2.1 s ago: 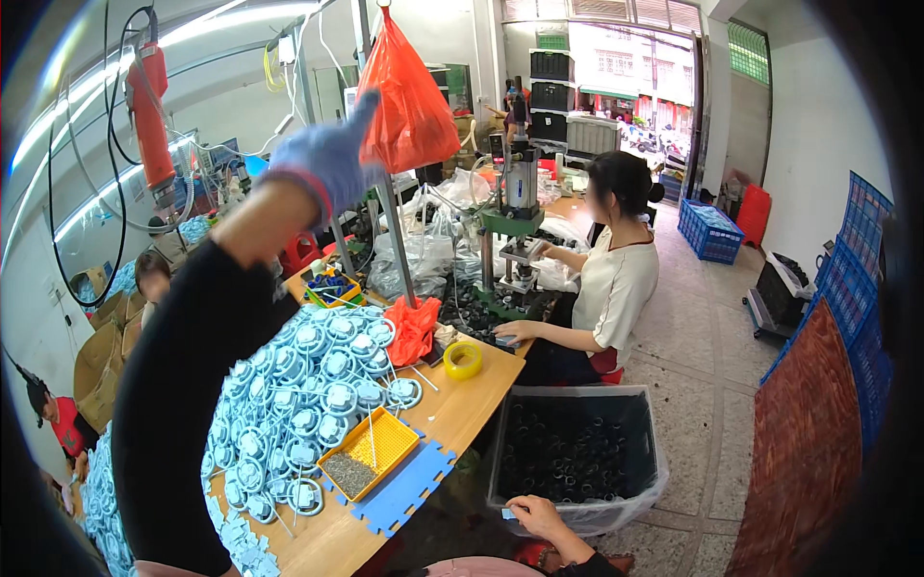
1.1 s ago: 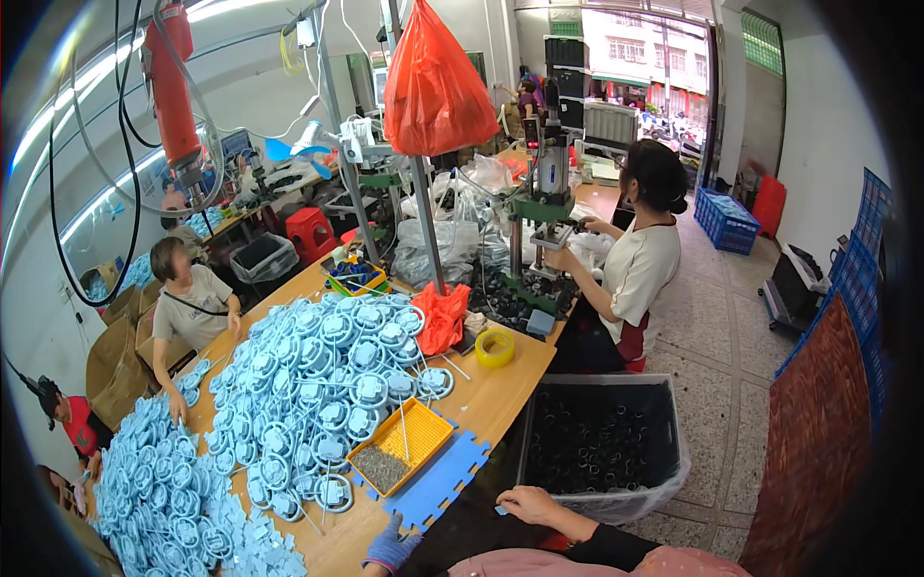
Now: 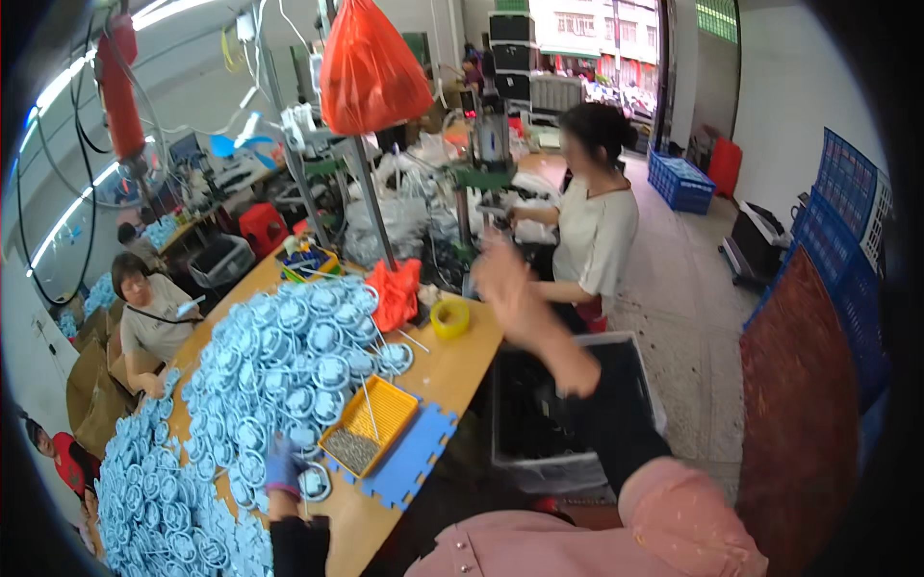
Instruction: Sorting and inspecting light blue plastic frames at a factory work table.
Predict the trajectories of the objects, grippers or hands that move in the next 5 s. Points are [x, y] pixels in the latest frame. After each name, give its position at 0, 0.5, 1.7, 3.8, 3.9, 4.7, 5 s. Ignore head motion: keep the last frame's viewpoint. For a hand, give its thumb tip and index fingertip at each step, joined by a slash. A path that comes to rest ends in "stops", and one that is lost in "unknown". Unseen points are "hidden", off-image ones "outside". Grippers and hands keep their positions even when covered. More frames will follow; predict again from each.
light blue round plastic frame with stick: hidden hidden hidden [211, 540] [214, 542] [231, 529] [186, 489]
left hand: [288, 435]/[296, 436] [266, 457]/[274, 451] [221, 563]/[217, 570] [237, 545]/[240, 537] [236, 543]/[241, 536] [245, 529]/[249, 526] [244, 529]/[226, 520]
right hand: [487, 286]/[483, 277] [440, 314]/[441, 311] [297, 540]/[293, 538] [250, 551]/[232, 533] [251, 549]/[234, 526] [271, 522]/[273, 511] [259, 479]/[265, 467]

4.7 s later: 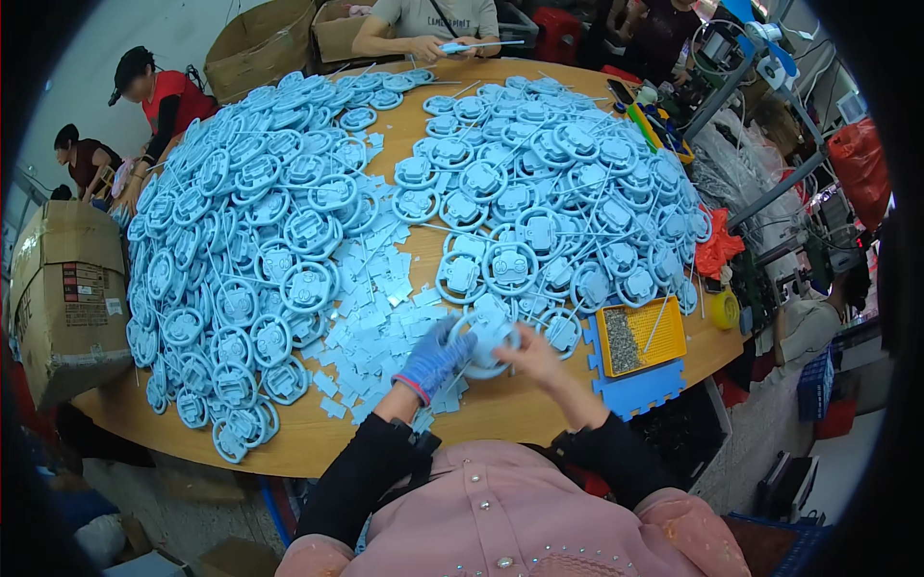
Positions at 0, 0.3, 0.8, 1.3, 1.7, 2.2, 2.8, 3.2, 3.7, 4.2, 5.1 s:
light blue round plastic frame with stick: [484, 343] [449, 308] stops
light blue round plastic frame with stick: hidden hidden hidden [408, 199] [424, 209] [429, 260] stops
left hand: [460, 329]/[454, 320] [431, 312]/[410, 282] [427, 337]/[418, 314] [407, 253]/[398, 216] [435, 205]/[407, 175] [410, 176]/[404, 155] [440, 211]/[439, 184] [403, 248]/[397, 232] [377, 281]/[371, 257] [360, 297]/[347, 283] [452, 396]/[436, 354]
right hand: [501, 343]/[503, 327] [541, 291]/[541, 278] [462, 317]/[456, 298] [473, 312]/[473, 286] [475, 310]/[474, 284] [444, 211]/[438, 188] [471, 212]/[459, 190] [534, 112]/[554, 55] unknown

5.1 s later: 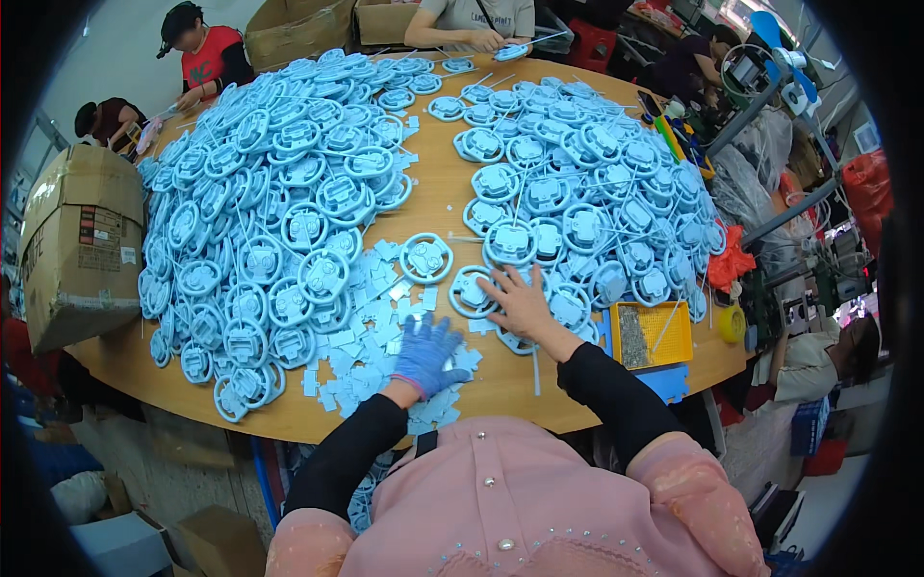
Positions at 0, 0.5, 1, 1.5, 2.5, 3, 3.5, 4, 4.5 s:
light blue round plastic frame with stick: [426, 258] [429, 255] [428, 212] [389, 319] [350, 387] [348, 449] [391, 404] [419, 365] [481, 344]
small light blue cover plate: hidden hidden hidden hidden hidden [384, 337] [392, 397] hidden hidden
left hand: [466, 372]/[455, 329] [431, 279]/[430, 241] [425, 231]/[434, 234] [364, 318]/[387, 315] [336, 388]/[343, 375] [336, 453]/[337, 433] [381, 398]/[379, 385] [392, 371]/[390, 353] [477, 335]/[467, 320]
right hand: [490, 317]/[482, 281] [493, 315]/[493, 308] [492, 326]/[492, 321] [469, 332]/[467, 320] [397, 396]/[376, 378] [395, 346]/[397, 342] [393, 387]/[390, 384] [418, 373]/[421, 337] [488, 351]/[490, 329]

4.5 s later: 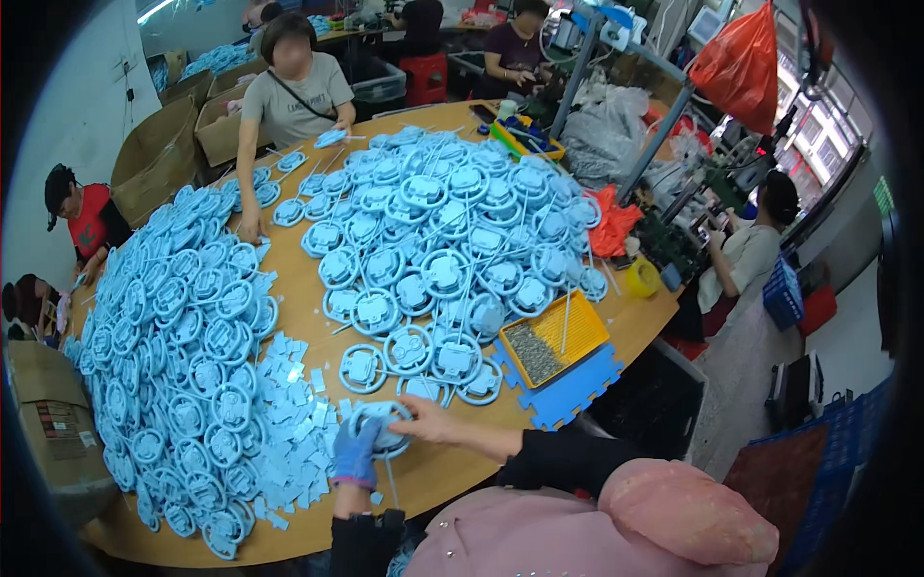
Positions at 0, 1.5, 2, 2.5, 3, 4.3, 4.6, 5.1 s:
light blue round plastic frame with stick: hidden hidden hidden hidden hidden [248, 439] [258, 432] [266, 422]
small light blue cover plate: hidden hidden hidden [357, 405] [365, 420] [370, 423] [374, 425] [382, 417]
left hand: [373, 423]/[363, 412] [425, 437]/[404, 416] [370, 447]/[349, 431] [316, 492]/[288, 485] [220, 503]/[209, 506] [250, 460]/[233, 461] [246, 441]/[230, 449] [262, 421]/[237, 423]
right hand: [390, 432]/[386, 410] [470, 262]/[462, 254] [370, 407]/[359, 401] [362, 406]/[353, 396] [363, 415]/[365, 409] [371, 416]/[371, 410] [375, 419]/[375, 413] [381, 411]/[384, 406]

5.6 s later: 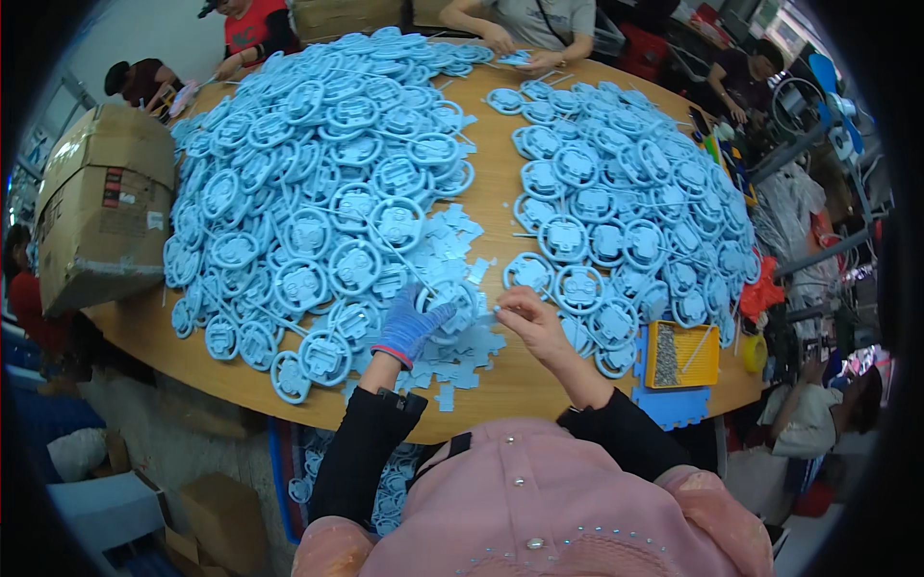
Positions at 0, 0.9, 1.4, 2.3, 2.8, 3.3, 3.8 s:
light blue round plastic frame with stick: [449, 306] [487, 318] [607, 249] hidden hidden hidden hidden
light blue round plastic frame with stick: hidden hidden hidden [368, 304] [429, 314] [440, 316] [479, 300]
small light blue cover plate: hidden hidden hidden [487, 262] [429, 324] hidden hidden
left hand: [446, 305]/[426, 290] [508, 339]/[473, 293] [435, 303]/[400, 276] [355, 303]/[369, 292] [409, 325]/[409, 302] [442, 324]/[424, 300] [494, 317]/[469, 287]
right hand: [502, 314]/[497, 308] [502, 321]/[501, 304] [603, 268]/[597, 261] [487, 268]/[485, 261] [446, 332]/[431, 322] [459, 322]/[456, 296] [492, 307]/[493, 302]

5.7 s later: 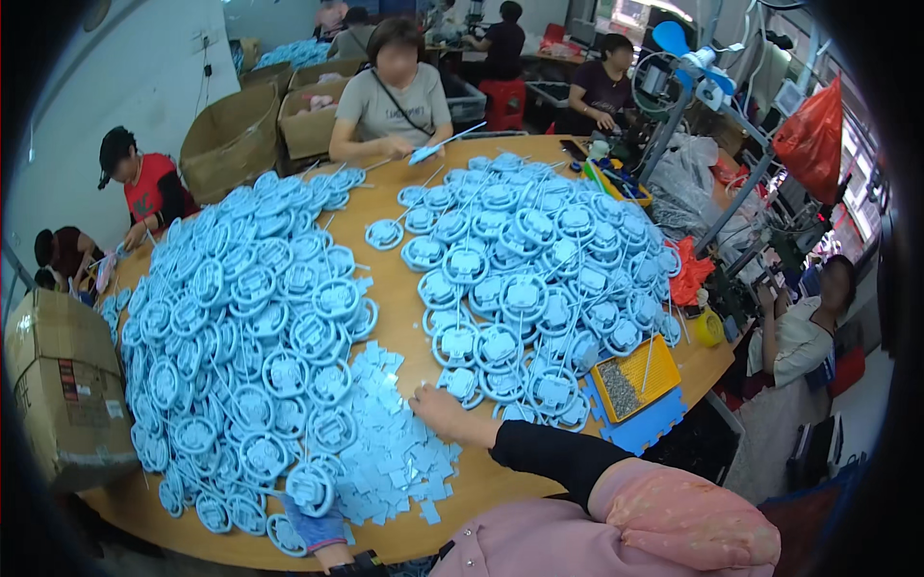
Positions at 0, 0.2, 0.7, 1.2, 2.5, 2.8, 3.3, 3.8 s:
light blue round plastic frame with stick: [310, 489] [322, 479] [394, 452] [521, 409] [664, 402] [670, 393] hidden hidden
left hand: [289, 496]/[291, 480] [296, 488]/[308, 466] [373, 455]/[383, 435] [501, 411]/[515, 400] [676, 413]/[662, 394] [673, 390]/[666, 379] [638, 270]/[608, 249] [631, 336]/[627, 301]
right hand: [422, 411]/[419, 407] [420, 411]/[417, 405] [443, 403]/[438, 394] [532, 424]/[532, 416] [677, 407]/[666, 397] [682, 405]/[678, 389] [685, 462]/[682, 455] [675, 482]/[675, 476]

